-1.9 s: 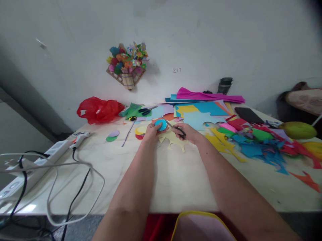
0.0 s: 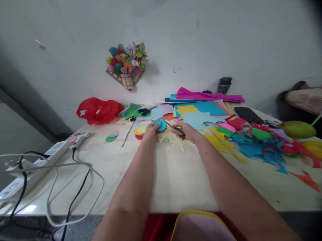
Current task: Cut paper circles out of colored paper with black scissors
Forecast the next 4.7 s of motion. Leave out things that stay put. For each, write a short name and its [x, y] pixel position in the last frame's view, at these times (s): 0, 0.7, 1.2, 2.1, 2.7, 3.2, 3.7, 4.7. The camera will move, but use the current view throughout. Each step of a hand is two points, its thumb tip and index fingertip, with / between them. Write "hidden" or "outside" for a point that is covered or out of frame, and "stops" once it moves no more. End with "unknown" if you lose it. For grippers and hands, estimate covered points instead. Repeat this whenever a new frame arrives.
blue paper circle: [160, 125] [163, 124] [165, 124] [168, 123] [168, 125] [168, 125] [170, 123] [177, 123]
left hand: [162, 122]/[162, 123] [161, 120]/[163, 123] [162, 121]/[163, 122] [166, 121]/[168, 122] stops
right hand: [170, 131]/[172, 129] [173, 132]/[176, 131] [176, 137]/[175, 134] [172, 128]/[173, 127] [173, 129]/[169, 119] [172, 131]/[168, 120] [172, 126]/[171, 124] [179, 119]/[179, 122]

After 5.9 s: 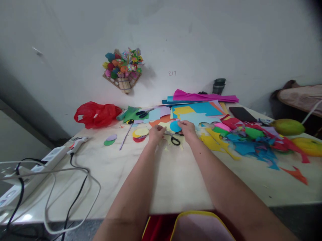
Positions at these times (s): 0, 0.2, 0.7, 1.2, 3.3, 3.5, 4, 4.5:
black-handled scissors: [173, 137] [173, 137] [172, 135] [188, 137] [196, 136] stops
blue paper circle: [175, 127] [171, 129] [165, 127] [166, 127] [160, 123] [162, 124] [171, 126] [170, 127]
pale yellow paper sheet: [168, 139] [168, 139] [168, 139] [168, 139] [158, 112] [161, 112] [171, 129] [170, 128]
right hand: [177, 122]/[177, 124] [172, 124]/[172, 126] [173, 135]/[171, 133] [190, 130]/[189, 127] [178, 117]/[179, 120] [170, 121]/[172, 130] [170, 125]/[176, 129] [168, 125]/[178, 130]

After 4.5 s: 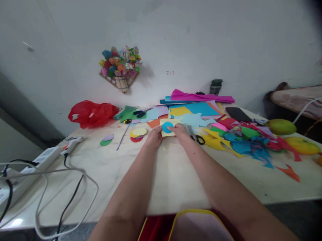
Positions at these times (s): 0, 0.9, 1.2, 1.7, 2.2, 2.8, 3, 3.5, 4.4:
left hand: [164, 126]/[167, 125] [165, 127]/[167, 124] [165, 127]/[166, 125] [163, 126]/[165, 126] [162, 125]/[165, 125] [170, 133]/[170, 130] [168, 131]/[168, 128] stops

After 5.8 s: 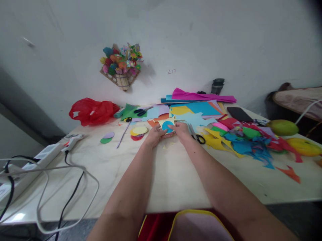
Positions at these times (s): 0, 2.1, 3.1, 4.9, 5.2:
left hand: [170, 131]/[167, 125] [163, 125]/[165, 127] [166, 125]/[165, 127] [164, 124]/[163, 127] [163, 122]/[164, 127]

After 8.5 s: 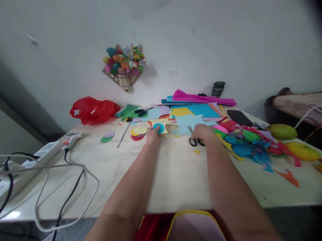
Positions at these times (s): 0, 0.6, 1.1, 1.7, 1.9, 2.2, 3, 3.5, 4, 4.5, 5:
black-handled scissors: [194, 137] [194, 136] [192, 124] [182, 131] [182, 133] [180, 132] [176, 132] stops
left hand: [161, 124]/[158, 125] [160, 124]/[156, 125] [160, 125]/[157, 126] [160, 124]/[158, 125] [161, 124]/[158, 125] [161, 124]/[158, 125] [163, 125]/[160, 125] [163, 125]/[160, 124] [165, 126]/[162, 126] stops
right hand: [193, 138]/[194, 134] [193, 138]/[192, 136] [191, 128]/[192, 124] [178, 132]/[181, 135] [178, 134]/[180, 137] [175, 131]/[177, 135] [170, 132]/[172, 136] [171, 134]/[177, 136] [172, 133]/[176, 136] [173, 133]/[177, 137] [174, 136]/[175, 137]

